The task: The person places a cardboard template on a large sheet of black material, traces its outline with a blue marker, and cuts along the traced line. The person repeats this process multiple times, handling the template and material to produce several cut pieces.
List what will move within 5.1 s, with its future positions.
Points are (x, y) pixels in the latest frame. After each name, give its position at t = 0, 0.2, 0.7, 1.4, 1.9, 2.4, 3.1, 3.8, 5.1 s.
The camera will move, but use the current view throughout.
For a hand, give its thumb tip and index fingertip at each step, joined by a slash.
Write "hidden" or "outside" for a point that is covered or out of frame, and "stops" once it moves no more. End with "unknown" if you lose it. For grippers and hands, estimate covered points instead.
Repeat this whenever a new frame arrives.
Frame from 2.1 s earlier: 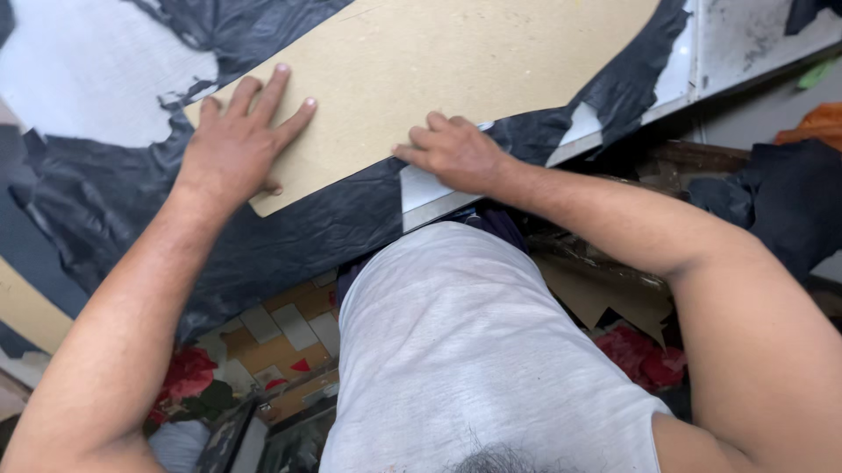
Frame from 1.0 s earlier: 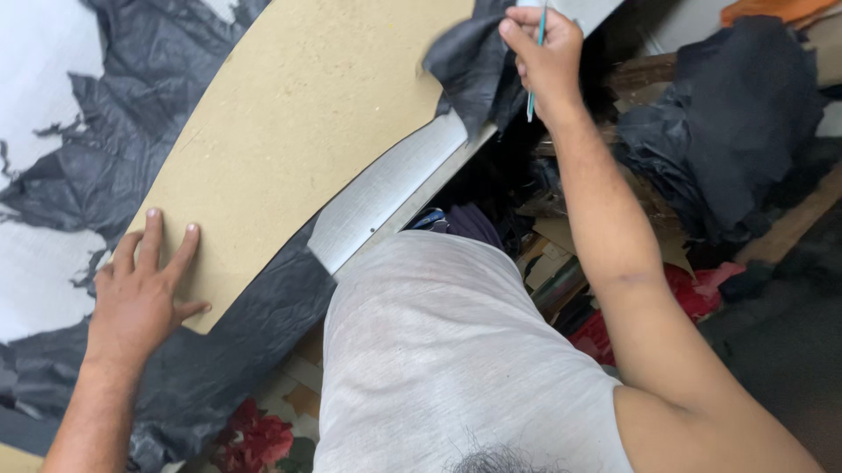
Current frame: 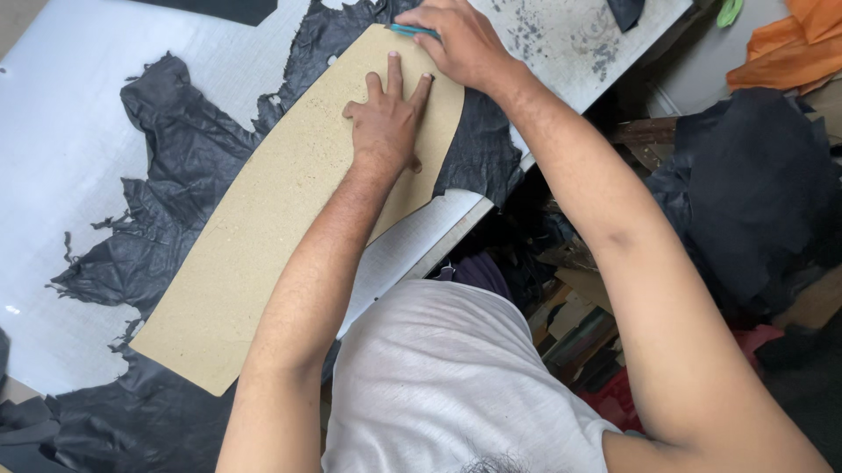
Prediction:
blue pen-shaped cutter: (416, 30) (388, 16) hidden hidden (506, 218) (492, 138) (514, 113) (206, 88) (242, 81)
ragged black leather offcut: (168, 184) (168, 184) (168, 184) (168, 184) (168, 184) (168, 184) (155, 173) (157, 200) (189, 164)
left hand: (415, 177)/(429, 75) (410, 173)/(433, 77) (414, 174)/(433, 83) (424, 163)/(437, 69) (395, 181)/(407, 143) (73, 327)/(18, 335) (121, 198)/(55, 187) (118, 184)/(107, 187) (108, 261)/(57, 259)
right hand: (416, 37)/(403, 16) (396, 23)/(385, 8) (472, 80)/(463, 59) (435, 221)/(443, 198) (497, 198)/(496, 179) (472, 124)/(473, 102) (499, 122)/(508, 100) (223, 144)/(207, 161) (216, 91)/(237, 90)

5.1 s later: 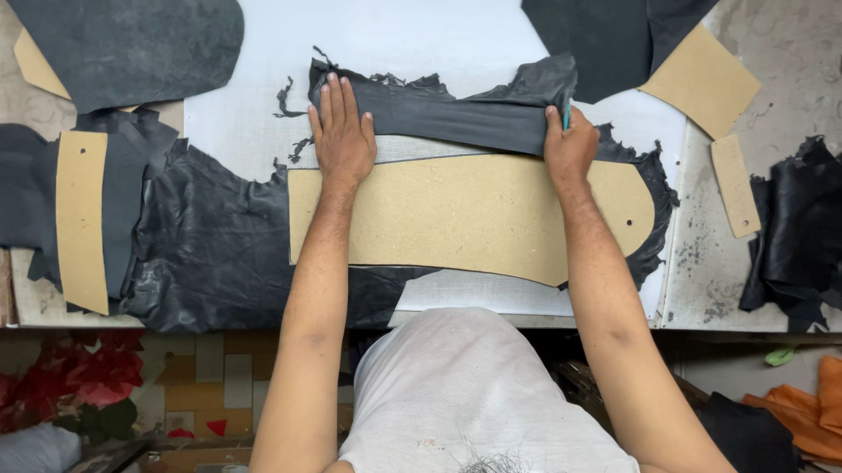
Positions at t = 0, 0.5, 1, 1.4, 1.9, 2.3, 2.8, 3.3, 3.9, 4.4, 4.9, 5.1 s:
large tan cardboard sleeve template: (467, 214) (467, 214) (467, 214) (473, 198) (468, 178) (479, 177) (468, 145) (496, 72) stops
blue pen-shaped cutter: (567, 116) (632, 170) (790, 307) (831, 317) outside outside (793, 315) (793, 232) stops
sleeve-shaped black leather piece: hidden hidden hidden (588, 247) (588, 247) (588, 247) (588, 247) (588, 247) (506, 206) (504, 194) (495, 194) (505, 187)
ragged black leather offcut: (441, 112) (447, 118) (633, 215) hidden hidden hidden hidden hidden hidden hidden hidden hidden
curved ragged black leather strip: (662, 197) (662, 197) (662, 197) (662, 197) (703, 261) (824, 391) hidden hidden hidden hidden hidden hidden
left hand: (367, 111)/(341, 77) (461, 141)/(456, 98) (665, 258)/(713, 245) (613, 251)/(613, 192) (612, 186)/(626, 143) (511, 165)/(482, 104) (445, 121)/(415, 87) (454, 154)/(463, 114) (360, 164)/(350, 166) (331, 140)/(321, 136) (312, 144)/(301, 132) (372, 150)/(379, 131)
right hand: (551, 105)/(556, 116) (587, 145)/(586, 137) (729, 256)/(706, 249) unknown

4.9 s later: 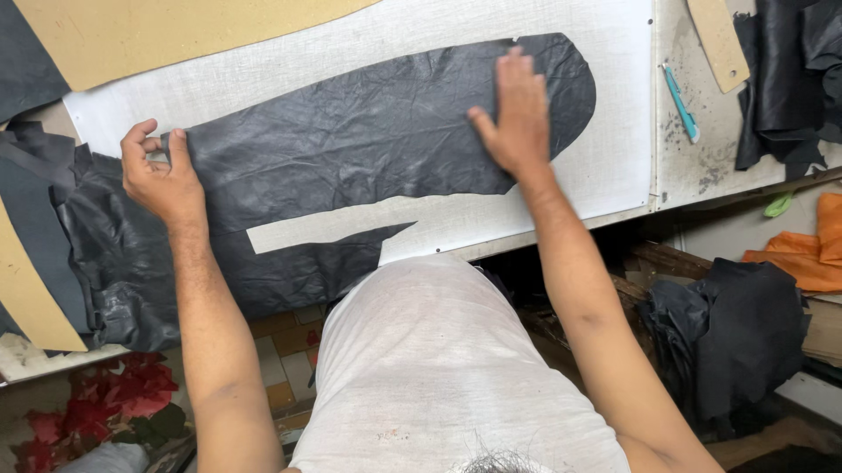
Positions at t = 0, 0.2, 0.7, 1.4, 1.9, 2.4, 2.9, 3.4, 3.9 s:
sleeve-shaped black leather piece: (382, 138) (384, 129) (384, 129) (384, 129) (384, 129) (430, 125) stops
left hand: (174, 136)/(154, 128) (228, 128)/(223, 107) (437, 119)/(417, 32) (510, 183)/(516, 115) (327, 128)/(287, 72) (408, 184)/(406, 177) (482, 178)/(499, 158) (563, 195)/(568, 133) (626, 109)/(641, 41)
right hand: (466, 115)/(500, 60) (521, 86)/(570, 40) (522, 84)/(572, 39) (498, 42)/(507, 39) (500, 150)/(526, 103) (459, 207)/(445, 208) (456, 193)/(449, 206) (638, 139)/(646, 128) (657, 94)/(661, 105)

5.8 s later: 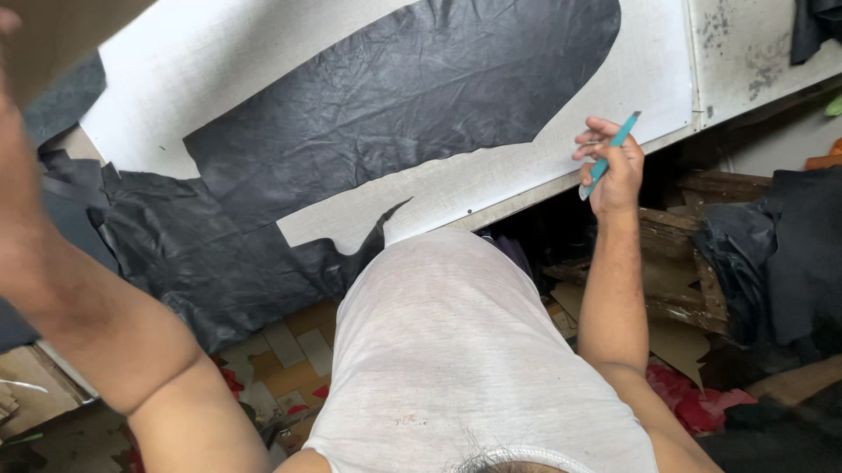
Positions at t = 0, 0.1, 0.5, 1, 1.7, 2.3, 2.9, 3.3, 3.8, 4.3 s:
large tan cardboard sleeve template: hidden (180, 43) (443, 92) (416, 110) (425, 101) (427, 101) (424, 105) (424, 105) (412, 106) hidden
blue pen-shaped cutter: (609, 154) (611, 143) (646, 63) (630, 50) (634, 43) (624, 39) (434, 166) (463, 186) (500, 210) (500, 197)
right hand: (601, 138)/(592, 115) (611, 117)/(598, 95) (635, 41)/(648, 14) (591, 58)/(619, 29) (598, 45)/(621, 20) (611, 44)/(632, 15) (378, 194)/(357, 186) (511, 149)/(492, 149) (498, 203)/(486, 174) (481, 198)/(479, 186)

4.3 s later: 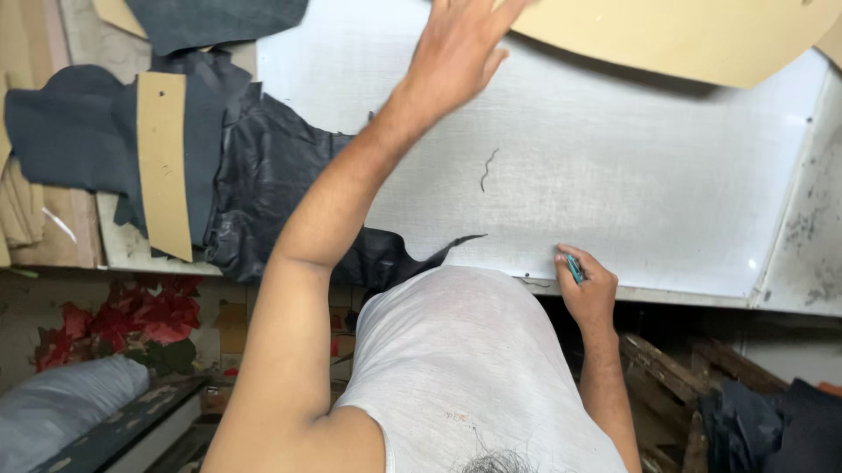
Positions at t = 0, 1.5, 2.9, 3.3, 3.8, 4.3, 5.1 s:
blue pen-shaped cutter: (575, 268) (707, 284) (801, 216) stops
large black leather hide: (270, 184) (514, 158) (550, 134) (549, 126) (527, 128) (528, 130) (508, 165)
right hand: (558, 260)/(561, 249) (686, 267)/(692, 262) outside (685, 245)/(714, 233) (682, 228)/(693, 236) (694, 231)/(701, 236) (637, 290)/(644, 282)

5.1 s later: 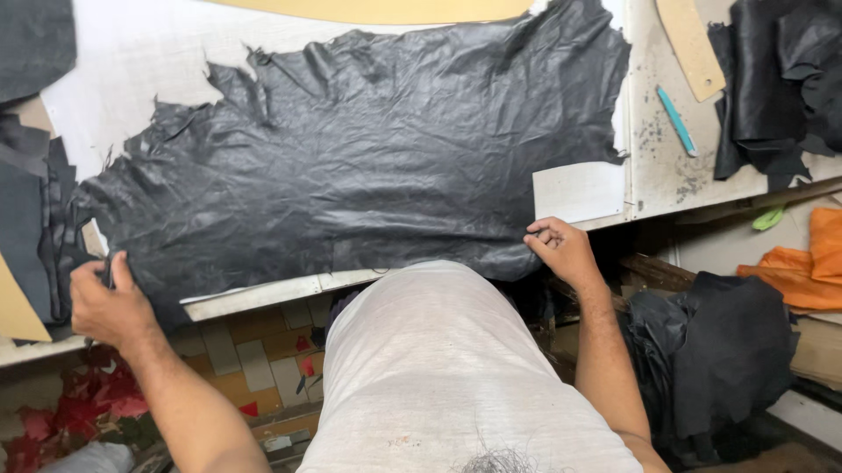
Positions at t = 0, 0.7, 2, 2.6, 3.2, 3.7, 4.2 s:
large black leather hide: (368, 164) (348, 186) (330, 212) (289, 208) (271, 202) (262, 204) (256, 218)
left hand: (124, 267)/(102, 279) (100, 313)/(76, 316) (337, 94)/(329, 62) (265, 242)/(211, 207) (166, 193)/(108, 171) (149, 166)/(126, 172) (151, 167)/(122, 158)
right hand: (529, 234)/(534, 224) (567, 134)/(590, 123) (439, 108)/(472, 34) (421, 103)/(449, 35) (210, 296)/(164, 258) (196, 293)/(160, 249) (216, 191)/(187, 128)

